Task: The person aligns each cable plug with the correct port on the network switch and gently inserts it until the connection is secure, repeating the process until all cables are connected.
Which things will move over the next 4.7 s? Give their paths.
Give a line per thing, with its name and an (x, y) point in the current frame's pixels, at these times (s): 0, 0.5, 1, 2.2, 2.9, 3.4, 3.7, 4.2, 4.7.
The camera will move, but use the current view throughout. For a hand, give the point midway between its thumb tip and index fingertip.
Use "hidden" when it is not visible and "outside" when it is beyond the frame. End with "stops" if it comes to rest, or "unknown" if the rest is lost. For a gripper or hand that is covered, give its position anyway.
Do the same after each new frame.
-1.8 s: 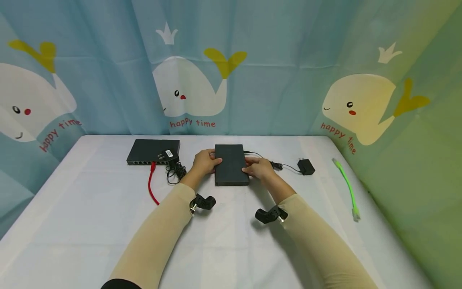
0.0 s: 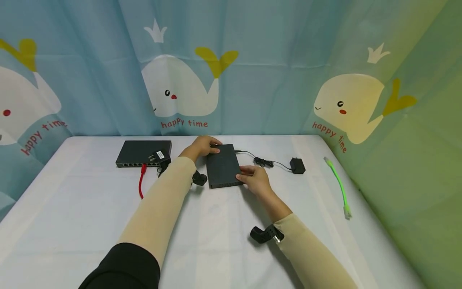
black power adapter with cord: (297, 165) (294, 165) (290, 163) (277, 158) (276, 158) (270, 157) (268, 155) (267, 152) (265, 152)
left hand: (230, 147) (226, 149) (223, 150) (217, 158) (218, 157) (216, 156) (215, 156) (216, 157) (215, 152)
right hand: (247, 172) (248, 170) (250, 167) (258, 163) (255, 172) (256, 166) (255, 163) (256, 160) (256, 157)

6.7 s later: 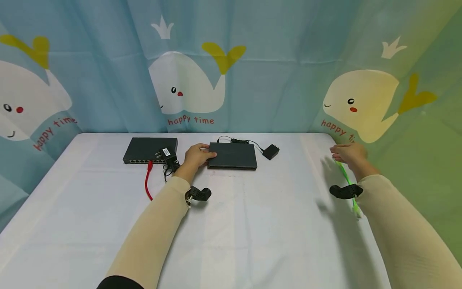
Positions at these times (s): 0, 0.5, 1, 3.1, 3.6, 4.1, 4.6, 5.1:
green ethernet cable: (349, 184) (349, 184) (349, 185) (335, 195) (332, 201) (318, 202) (308, 204) (305, 204)
right hand: (338, 147) (353, 161) (350, 163) (330, 170) (326, 173) (316, 175) (307, 175) (305, 176)

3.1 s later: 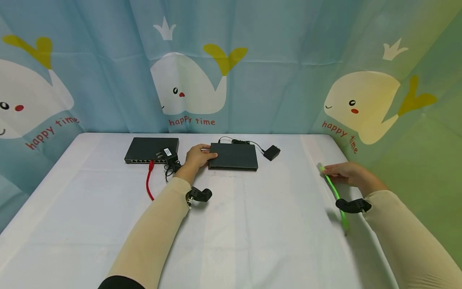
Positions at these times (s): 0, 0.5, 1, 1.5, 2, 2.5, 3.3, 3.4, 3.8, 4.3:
green ethernet cable: (336, 196) (334, 201) (320, 203) (309, 204) (306, 204) (296, 208) (279, 210) (276, 210) (268, 210) (257, 209)
right hand: (331, 170) (327, 174) (318, 176) (309, 176) (306, 177) (295, 179) (276, 179) (274, 179) (266, 179) (260, 180)

